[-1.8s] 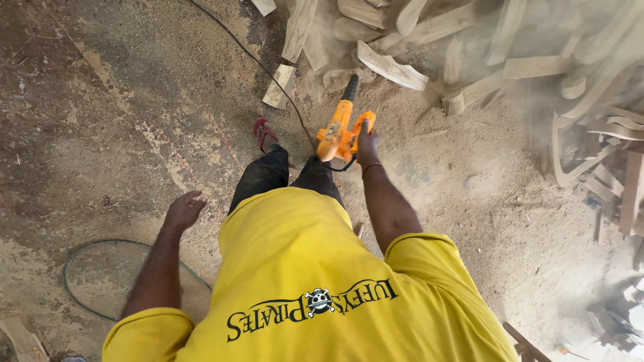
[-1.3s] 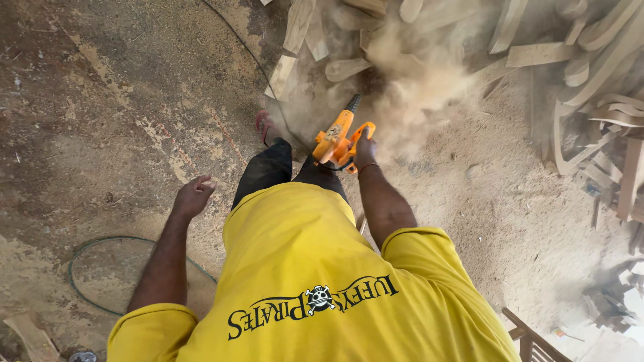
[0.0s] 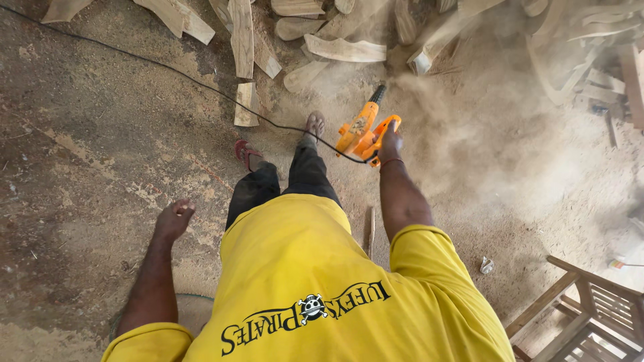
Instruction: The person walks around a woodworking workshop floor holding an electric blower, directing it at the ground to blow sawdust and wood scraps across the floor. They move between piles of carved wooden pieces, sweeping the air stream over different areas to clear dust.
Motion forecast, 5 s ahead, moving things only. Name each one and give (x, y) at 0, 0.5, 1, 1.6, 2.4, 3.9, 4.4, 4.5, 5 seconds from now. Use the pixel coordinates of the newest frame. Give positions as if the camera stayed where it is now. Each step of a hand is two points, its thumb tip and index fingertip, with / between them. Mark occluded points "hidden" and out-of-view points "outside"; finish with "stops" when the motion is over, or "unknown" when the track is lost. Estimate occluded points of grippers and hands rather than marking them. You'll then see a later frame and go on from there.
orange electric blower with black nozzle and cord: (362, 133) (396, 112) (420, 111) (436, 93) (459, 92) (418, 118) (390, 106) (402, 115) (408, 128)
left hand: (198, 203)/(189, 196) (226, 201)/(216, 193) (253, 163)/(242, 155) (249, 172)/(237, 165) (252, 176)/(238, 169) (262, 165)/(250, 157) (256, 173)/(243, 166) (256, 181)/(243, 175) (260, 164)/(248, 156)
right hand: (396, 107)/(382, 118) (434, 90)/(417, 101) (459, 93)/(439, 105) (476, 73)/(454, 86) (504, 84)/(481, 88) (452, 111)/(430, 118) (428, 93)/(410, 92) (438, 100)/(418, 101) (443, 119)/(423, 122)

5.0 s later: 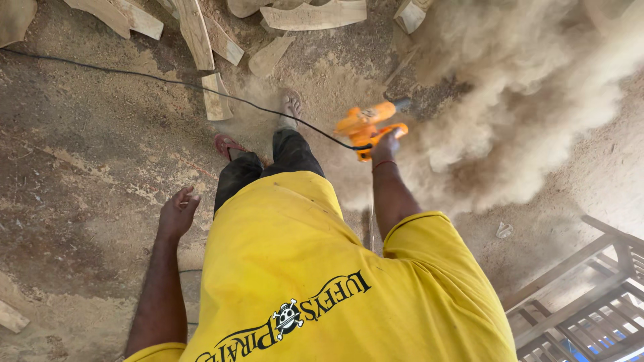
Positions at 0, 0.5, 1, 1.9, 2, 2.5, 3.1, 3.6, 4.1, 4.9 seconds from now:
orange electric blower with black nozzle and cord: (369, 127) (369, 101) (411, 125) (436, 105) (439, 108) (441, 119) (289, 121) (321, 162) (189, 149) (261, 166)
left hand: (201, 192)/(193, 181) (193, 205)/(183, 196) (193, 202)/(183, 191) (195, 208)/(186, 198) (194, 204)/(184, 193) (196, 192)/(188, 180) (193, 186)/(185, 173) (130, 201)/(126, 192) (110, 188)/(111, 172) (120, 192)/(119, 180)
right hand: (408, 115)/(387, 117) (414, 84)/(393, 82) (457, 122)/(435, 119) (490, 102)/(463, 98) (493, 106)/(467, 102) (485, 121)/(460, 118) (334, 100)/(314, 100) (362, 154)/(339, 152) (233, 131)/(210, 133) (289, 164)/(274, 159)

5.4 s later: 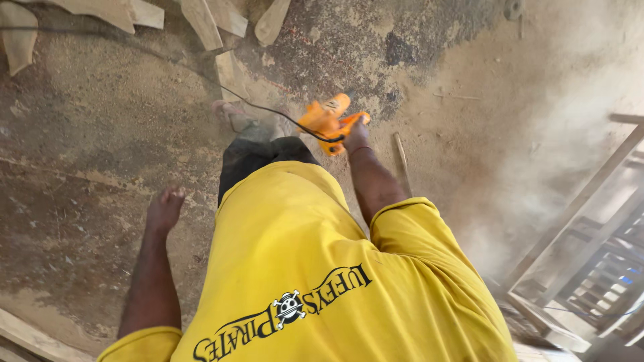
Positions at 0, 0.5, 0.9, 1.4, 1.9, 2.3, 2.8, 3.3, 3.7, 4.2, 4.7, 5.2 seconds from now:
orange electric blower with black nozzle and cord: (329, 120) (397, 150) (397, 158) (405, 166) (410, 160) (392, 156) (371, 164) (359, 206) (345, 212) (351, 215) (353, 225) (296, 259)
left hand: (184, 187)/(176, 183) (206, 195)/(197, 183) (210, 195)/(198, 183) (220, 175)/(208, 161) (208, 187)/(198, 179) (209, 170)/(201, 159) (198, 134)/(188, 127) (231, 123)/(226, 111) (224, 135)/(218, 124) (207, 132)/(200, 119) (202, 169)/(196, 155) (197, 172)/(193, 156)
right hand: (370, 98)/(348, 102) (437, 139)/(417, 142) (435, 153)/(417, 154) (441, 159)/(426, 160) (447, 157)/(432, 158) (438, 152)/(418, 146) (414, 167)/(394, 161) (391, 191)/(380, 200) (366, 189)/(357, 202) (369, 201)/(373, 212) (375, 219)/(372, 228) (310, 250)/(304, 256)

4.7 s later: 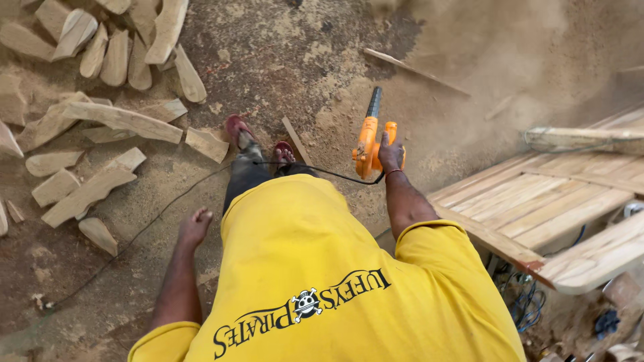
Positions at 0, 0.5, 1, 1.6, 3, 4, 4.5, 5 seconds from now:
orange electric blower with black nozzle and cord: (371, 148) (353, 217) (368, 208) (358, 245) (285, 207) (289, 210) (261, 231) (269, 244)
left hand: (215, 211)/(208, 205) (214, 216)/(206, 208) (195, 232)/(187, 222) (214, 290)/(208, 280) (301, 327)/(294, 324) (276, 339)/(274, 332) (288, 330)/(284, 327) (274, 337)/(271, 331)
right hand: (382, 124)/(393, 134) (355, 200)/(361, 209) (373, 190)/(387, 195) (361, 236)/(367, 237) (266, 198)/(276, 187) (283, 220)/(294, 208) (250, 239)/(265, 223) (260, 253)/(269, 230)

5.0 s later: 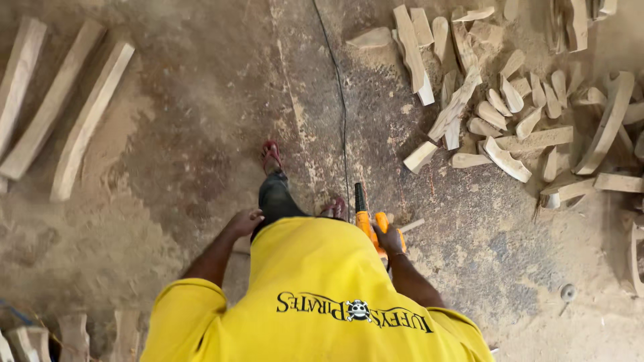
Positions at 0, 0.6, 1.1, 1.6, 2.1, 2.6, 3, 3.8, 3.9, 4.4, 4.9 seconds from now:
orange electric blower with black nozzle and cord: (371, 227) (346, 148) (359, 123) (391, 118) (397, 97) (383, 94) (376, 75) (398, 87) (400, 95) (421, 93) (465, 34)
left hand: (271, 213)/(267, 205) (196, 166)/(192, 162) (204, 149)/(199, 147) (266, 83)/(261, 78) outside outside outside (249, 54)/(240, 52) (265, 44)/(258, 39) (332, 20)/(324, 19) outside
right hand: (370, 220)/(381, 229) (362, 126)/(364, 138) (377, 99)/(377, 113) (401, 92)/(404, 108) (410, 81)/(407, 96) (391, 71)/(388, 89) (378, 56)/(392, 69) (412, 70)/(410, 85) (415, 76)/(415, 91) (436, 75)/(434, 90) (482, 11)/(479, 31)

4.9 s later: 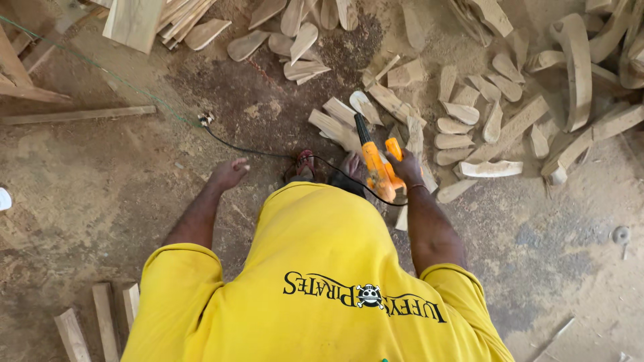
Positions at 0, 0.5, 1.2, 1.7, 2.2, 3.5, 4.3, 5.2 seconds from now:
orange electric blower with black nozzle and cord: (379, 170) (363, 137) (374, 100) (408, 93) (419, 123) (430, 192) (382, 224) (412, 217)
left hand: (256, 163)/(251, 155) (255, 175)/(247, 169) (283, 207)/(271, 202) (299, 207)/(286, 203) (292, 204)/(281, 197) (322, 275)/(311, 268) (356, 301)/(344, 294) (323, 300)/(315, 292)
right hand: (382, 150)/(391, 153) (365, 113)/(373, 120) (376, 69)/(382, 80) (407, 62)/(419, 62) (425, 100)/(428, 107) (437, 173)/(439, 177) (379, 194)/(381, 198) (425, 195)/(421, 203)

